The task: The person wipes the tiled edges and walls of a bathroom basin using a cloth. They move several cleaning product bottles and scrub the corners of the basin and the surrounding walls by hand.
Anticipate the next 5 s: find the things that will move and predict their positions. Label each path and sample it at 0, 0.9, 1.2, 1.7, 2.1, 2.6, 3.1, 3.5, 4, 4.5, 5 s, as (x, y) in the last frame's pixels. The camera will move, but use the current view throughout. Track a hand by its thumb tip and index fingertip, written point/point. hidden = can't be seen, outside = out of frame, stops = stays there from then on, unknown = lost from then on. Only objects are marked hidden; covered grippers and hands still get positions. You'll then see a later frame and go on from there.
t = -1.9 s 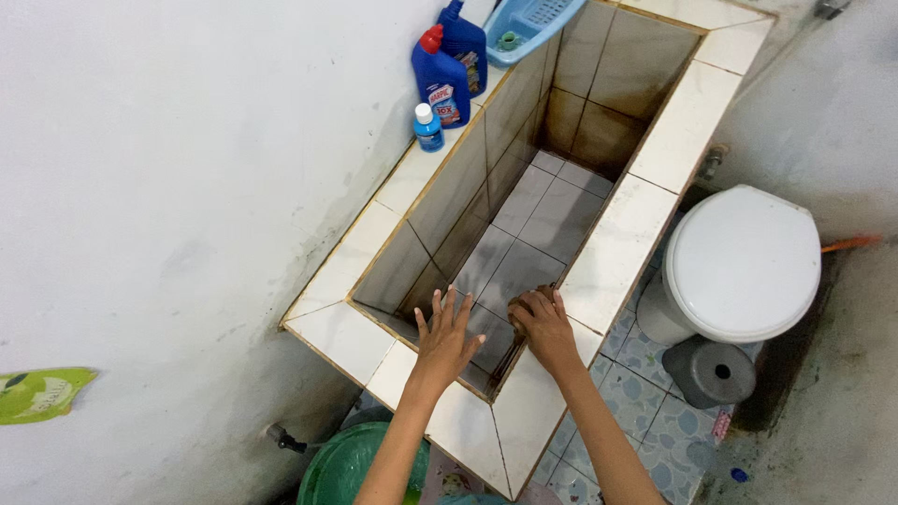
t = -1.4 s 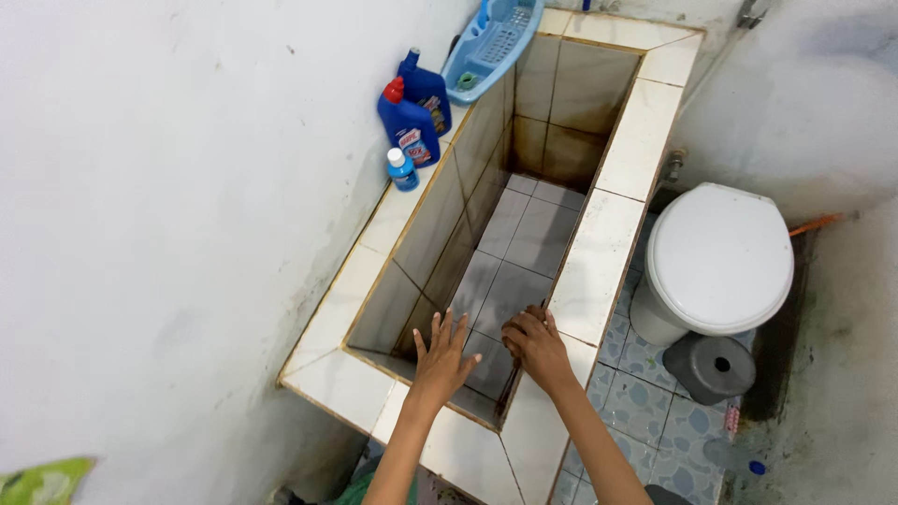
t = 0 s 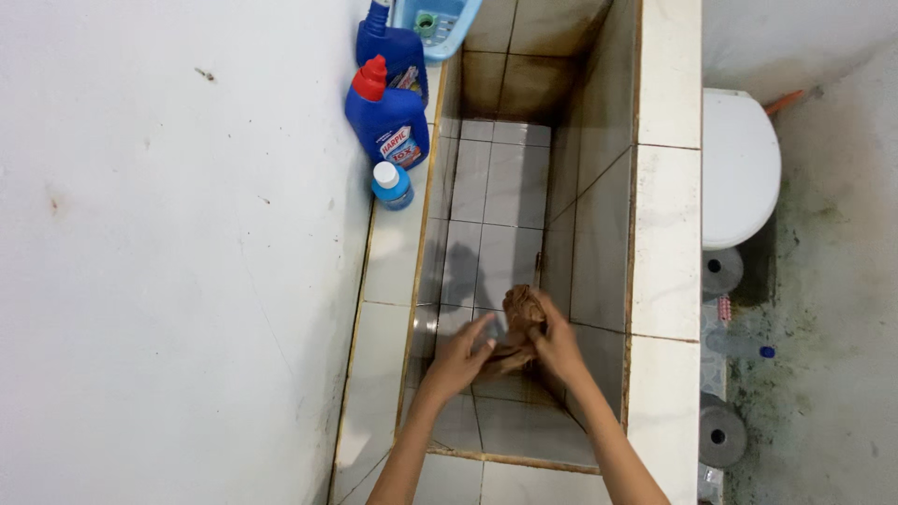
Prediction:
brown cleaning cloth: (518, 327) (584, 274) (598, 251) (559, 379) (532, 399) (437, 371) (448, 238) (447, 234) (456, 209) (466, 168) (463, 130)
left hand: (494, 342)/(491, 313) (521, 328)/(515, 282) (506, 332)/(502, 289) (479, 318)/(482, 291) (456, 313)/(470, 290) (447, 275)/(452, 258) (457, 267)/(454, 240) (458, 262)/(451, 242) (491, 196)/(491, 181) (494, 171)/(481, 140) (503, 169)/(476, 134)
right hand: (528, 329)/(530, 288) (567, 325)/(573, 298) (579, 311)/(574, 271) (549, 372)/(553, 364) (521, 391)/(523, 378) (434, 363)/(443, 346) (450, 248)/(447, 238) (444, 252)/(451, 231) (462, 220)/(458, 221) (468, 203)/(464, 201) (454, 151)/(455, 150)

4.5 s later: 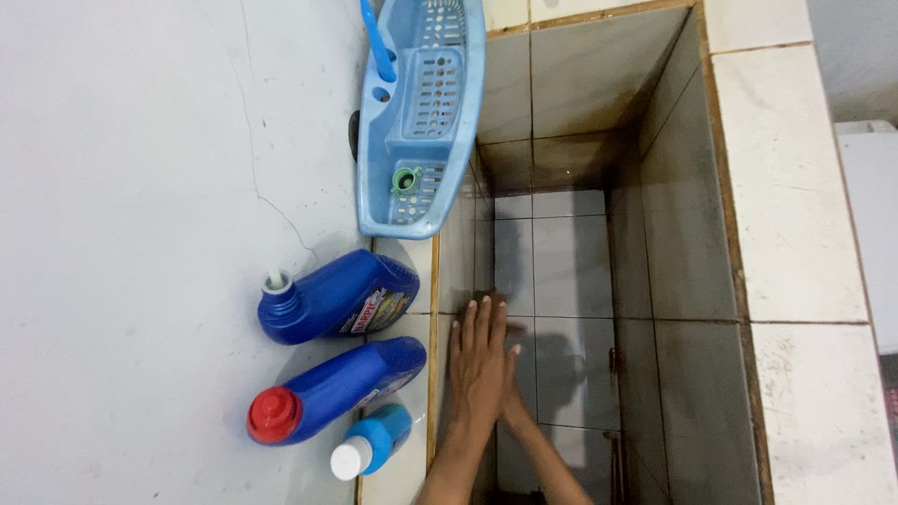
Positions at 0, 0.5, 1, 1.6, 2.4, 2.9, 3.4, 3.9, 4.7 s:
brown cleaning cloth: (490, 304) (486, 254) (489, 255) (492, 257) (501, 307) (498, 367) (495, 431) (491, 500) (497, 375)
left hand: (516, 348)/(498, 306) (527, 353)/(490, 302) (542, 370)/(507, 305) (541, 380)/(514, 320) (530, 393)/(510, 346) (529, 392)/(510, 346) (530, 387)/(519, 346) (518, 400)/(524, 374) (499, 476)/(506, 425)
right hand: (491, 359)/(490, 341) (474, 287)/(479, 274) (484, 382)/(484, 370) (479, 273)/(481, 269) (492, 315)/(495, 312) (484, 413)/(484, 395) (492, 378)/(496, 362) (477, 494)/(486, 475) (473, 438)/(473, 422)

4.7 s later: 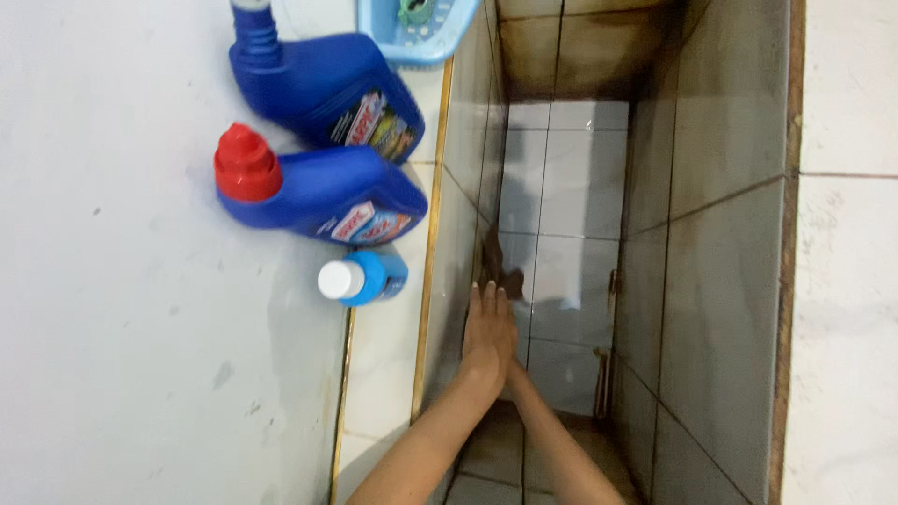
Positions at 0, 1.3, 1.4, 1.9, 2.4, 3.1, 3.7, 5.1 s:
brown cleaning cloth: (498, 269) (521, 247) (527, 243) (523, 241) (503, 275) (537, 234) (539, 421) outside
left hand: (495, 345)/(506, 296) (533, 348)/(519, 288) (534, 347)/(519, 288) (540, 354)/(521, 294) (526, 334)/(513, 269) (501, 348)/(461, 252) (495, 420)/(505, 367) outside/(482, 463)
right hand: (469, 329)/(471, 317) (504, 262)/(503, 260) (495, 306)/(500, 305) (508, 231)/(507, 234) (484, 311)/(490, 297) (509, 316)/(527, 318) (564, 473)/(593, 360) outside/(587, 495)

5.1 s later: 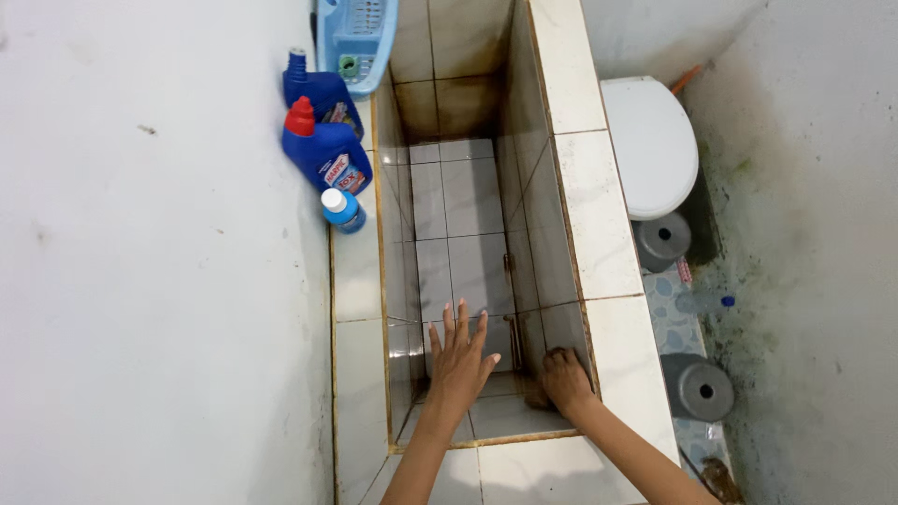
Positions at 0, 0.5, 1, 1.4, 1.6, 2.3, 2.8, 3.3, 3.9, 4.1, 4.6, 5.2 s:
brown cleaning cloth: (550, 382) (537, 304) (531, 341) (545, 394) (546, 419) (512, 392) (521, 320) (534, 387) (518, 396) (517, 425) (588, 466) (488, 466)
left hand: (499, 357)/(483, 314) (509, 369)/(479, 327) (522, 416)/(477, 391) (493, 437)/(443, 422) (487, 437)/(437, 421) (503, 385)/(455, 368) (526, 382)/(466, 378) (524, 389)/(501, 389) (551, 434)/(524, 425) (564, 457)/(492, 454) (530, 460)/(477, 483) outside
right hand: (548, 375)/(545, 363) (550, 331)/(531, 304) (552, 335)/(535, 324) (555, 375)/(531, 356) (556, 422)/(526, 402) (528, 397)/(512, 377) (535, 329)/(530, 321) (543, 325)/(507, 328) (539, 401)/(494, 372) (529, 424)/(493, 409) (593, 445)/(564, 464) (499, 467)/(455, 444)

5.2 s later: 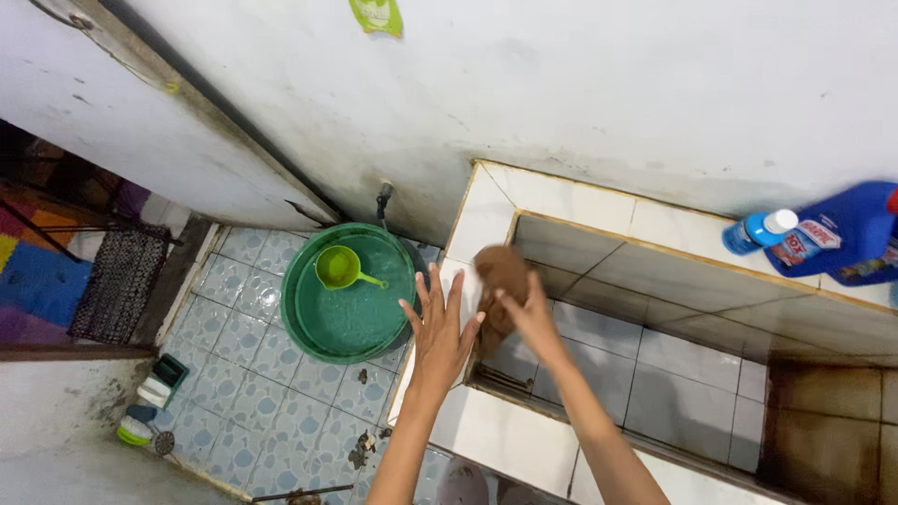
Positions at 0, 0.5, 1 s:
brown cleaning cloth: (500, 288) (473, 283) (478, 204)
left hand: (481, 315)/(456, 272) (482, 288)/(460, 253) (501, 253)/(480, 219)
right hand: (500, 295)/(521, 268) (443, 307)/(455, 267) (481, 218)/(497, 184)

